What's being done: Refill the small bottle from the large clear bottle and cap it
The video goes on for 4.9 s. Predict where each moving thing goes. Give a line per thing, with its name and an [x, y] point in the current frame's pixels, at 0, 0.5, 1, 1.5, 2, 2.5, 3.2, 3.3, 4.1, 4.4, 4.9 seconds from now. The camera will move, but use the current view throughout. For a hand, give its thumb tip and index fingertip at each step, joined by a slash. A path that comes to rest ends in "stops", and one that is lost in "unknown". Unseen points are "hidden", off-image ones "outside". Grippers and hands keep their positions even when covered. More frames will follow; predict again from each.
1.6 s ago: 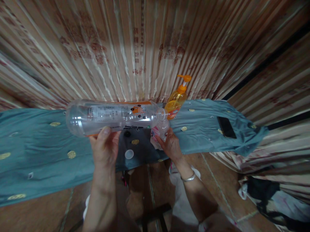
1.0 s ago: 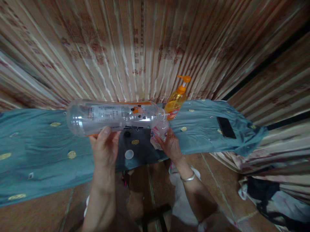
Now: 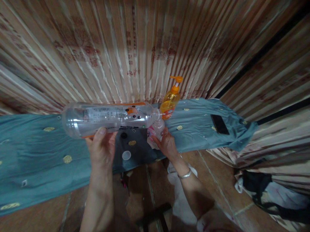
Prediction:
large clear plastic bottle: [110, 119] [111, 117] [111, 115] [112, 114] [113, 112] [112, 114] stops
left hand: [108, 126]/[100, 120] [109, 124]/[102, 118] [109, 121]/[99, 115] [109, 118]/[102, 114] [110, 115]/[104, 112] [111, 117]/[105, 111] [108, 122]/[101, 124] [108, 122]/[101, 125] [110, 120]/[104, 122] [109, 121]/[103, 122] [111, 120]/[103, 116]

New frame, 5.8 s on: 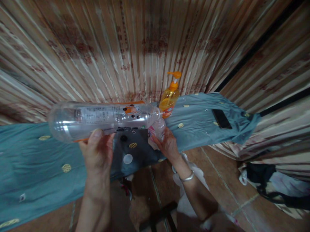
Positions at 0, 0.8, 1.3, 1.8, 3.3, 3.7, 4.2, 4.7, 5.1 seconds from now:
left hand: [105, 127]/[97, 127] [105, 127]/[94, 122] [105, 128]/[96, 125] [105, 128]/[96, 126] [105, 128]/[94, 121] [106, 128]/[94, 117] [105, 128]/[95, 120] [105, 127]/[93, 118] [106, 127]/[98, 124]

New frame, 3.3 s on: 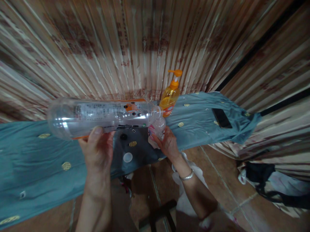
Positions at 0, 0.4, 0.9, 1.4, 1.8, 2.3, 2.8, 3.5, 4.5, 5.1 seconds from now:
left hand: [105, 125]/[94, 119] [106, 125]/[94, 115] [105, 126]/[95, 118] [105, 125]/[93, 115] [106, 125]/[98, 122] [106, 126]/[98, 124] [106, 127]/[95, 118] [106, 126]/[94, 114] [107, 125]/[96, 115] [106, 125]/[93, 112]

